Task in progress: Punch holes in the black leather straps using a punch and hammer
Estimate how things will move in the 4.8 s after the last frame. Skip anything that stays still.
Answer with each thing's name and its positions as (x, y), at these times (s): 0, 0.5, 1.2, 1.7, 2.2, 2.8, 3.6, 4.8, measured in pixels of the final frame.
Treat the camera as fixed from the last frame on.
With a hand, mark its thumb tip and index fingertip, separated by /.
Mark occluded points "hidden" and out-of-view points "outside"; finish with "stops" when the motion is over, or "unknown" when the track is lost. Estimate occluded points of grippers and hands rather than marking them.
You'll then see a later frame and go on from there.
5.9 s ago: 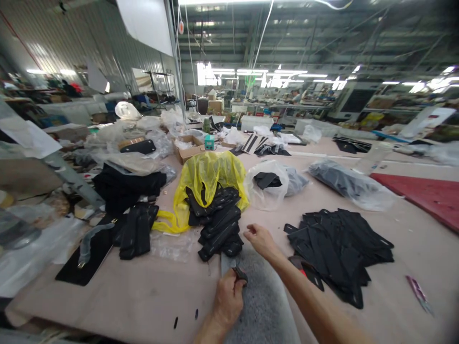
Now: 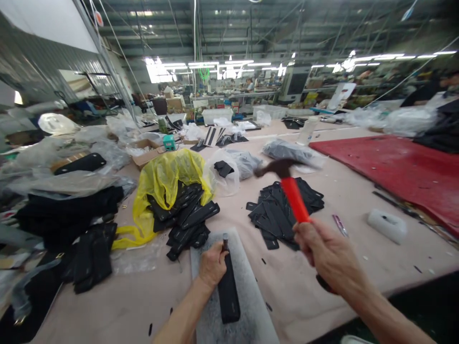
red-handled claw hammer: (298, 210) (326, 213) (281, 246) (276, 257) (276, 257) (276, 257) (276, 257) (271, 267)
metal hole punch: (225, 244) (226, 243) (225, 248) (222, 247) (202, 245) (211, 252) (210, 252) (222, 253)
black leather strap: (228, 287) (228, 287) (228, 287) (228, 288) (221, 256) (219, 245) stops
left hand: (223, 251)/(227, 251) (222, 251)/(226, 251) (222, 252)/(226, 251) (223, 250)/(226, 248) (214, 250)/(215, 248) (219, 256)/(222, 253) (220, 257)/(223, 253) (222, 261)/(227, 257)
right hand: (299, 233)/(296, 241) (295, 246)/(296, 255) (286, 256)/(291, 267) (233, 323)/(227, 275) (223, 284)/(221, 253) (230, 269)/(226, 246) unknown

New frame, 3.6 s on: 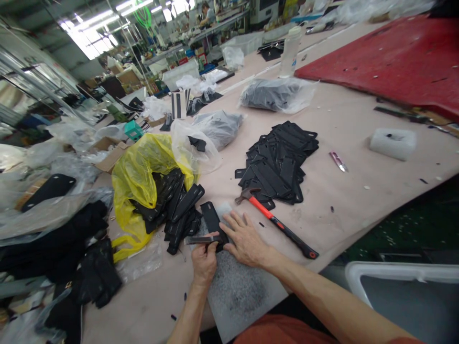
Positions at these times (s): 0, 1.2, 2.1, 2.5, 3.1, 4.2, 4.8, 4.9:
red-handled claw hammer: (273, 219) (268, 231) (260, 246) (266, 238) (285, 229) stops
metal hole punch: (202, 240) (216, 236) (218, 243) (217, 236) (213, 236) (195, 246) stops
black leather strap: (214, 226) (214, 226) (214, 226) (214, 226) (214, 226) (244, 190) hidden hidden
black leather strap: (187, 203) (187, 203) (187, 203) (187, 203) (187, 203) (187, 203) (189, 203) (195, 197)
left hand: (214, 241)/(217, 235) (217, 243)/(221, 238) (217, 244)/(220, 240) (217, 243)/(221, 241) (217, 243)/(220, 237) (200, 249)/(204, 241) stops

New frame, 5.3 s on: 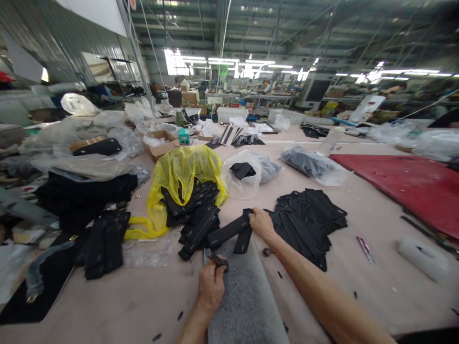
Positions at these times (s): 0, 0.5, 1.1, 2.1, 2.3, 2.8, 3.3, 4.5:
red-handled claw hammer: (271, 252) (271, 252) (271, 252) (271, 252) (271, 252) (271, 252) (271, 252) (320, 287)
metal hole punch: (216, 259) (217, 258) (212, 255) (224, 241) (223, 244) (223, 251) (224, 250) (232, 251)
black leather strap: (244, 233) (263, 261) (245, 292) (235, 299) stops
left hand: (221, 265)/(226, 259) (223, 264)/(226, 259) (223, 260)/(225, 257) (235, 248)/(237, 247) (235, 250)/(237, 248) (232, 255)/(235, 252) stops
right hand: (251, 213)/(250, 213) (263, 235)/(260, 231) (246, 260)/(246, 249) outside/(238, 289) (245, 341)/(241, 287) (246, 333)/(240, 282) (247, 334)/(240, 281) (308, 296)/(307, 291)

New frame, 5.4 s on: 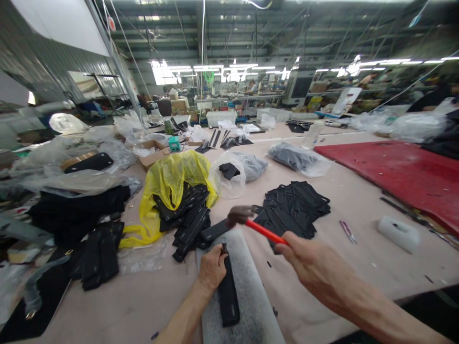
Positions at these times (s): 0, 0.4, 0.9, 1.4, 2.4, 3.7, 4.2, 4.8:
red-handled claw hammer: (274, 237) (281, 219) (289, 253) (298, 267) (298, 267) (298, 267) (292, 277) (270, 263)
metal hole punch: (224, 247) (223, 247) (224, 248) (219, 245) (212, 252) (224, 254) (226, 252) (228, 256)
black leather strap: (227, 290) (227, 290) (227, 290) (227, 292) (224, 246) stops
right hand: (277, 246)/(287, 257) (283, 243)/(286, 256) (289, 253)/(294, 270) (226, 325)/(222, 278) (235, 271)/(229, 247) (245, 263)/(237, 244) (285, 272)/(286, 274) (287, 263)/(296, 275)

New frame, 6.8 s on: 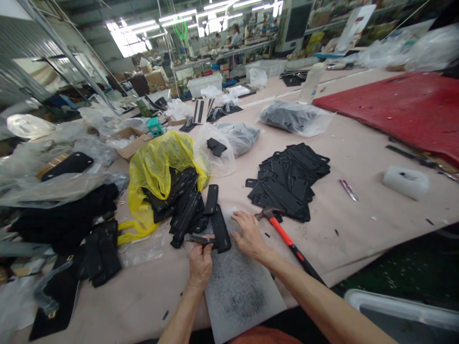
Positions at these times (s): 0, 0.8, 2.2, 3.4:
metal hole punch: (200, 240) (202, 243) (203, 235) (213, 235)
black leather strap: (220, 228) (279, 183) hidden hidden
black leather strap: (212, 200) (212, 200) (231, 266) (230, 267)
left hand: (209, 242)/(212, 238) (207, 245)/(212, 239) (213, 238)/(217, 235) (220, 237)/(223, 233)
right hand: (234, 237)/(229, 221) (268, 178)/(275, 171) (236, 264)/(232, 250) (235, 267)/(232, 250)

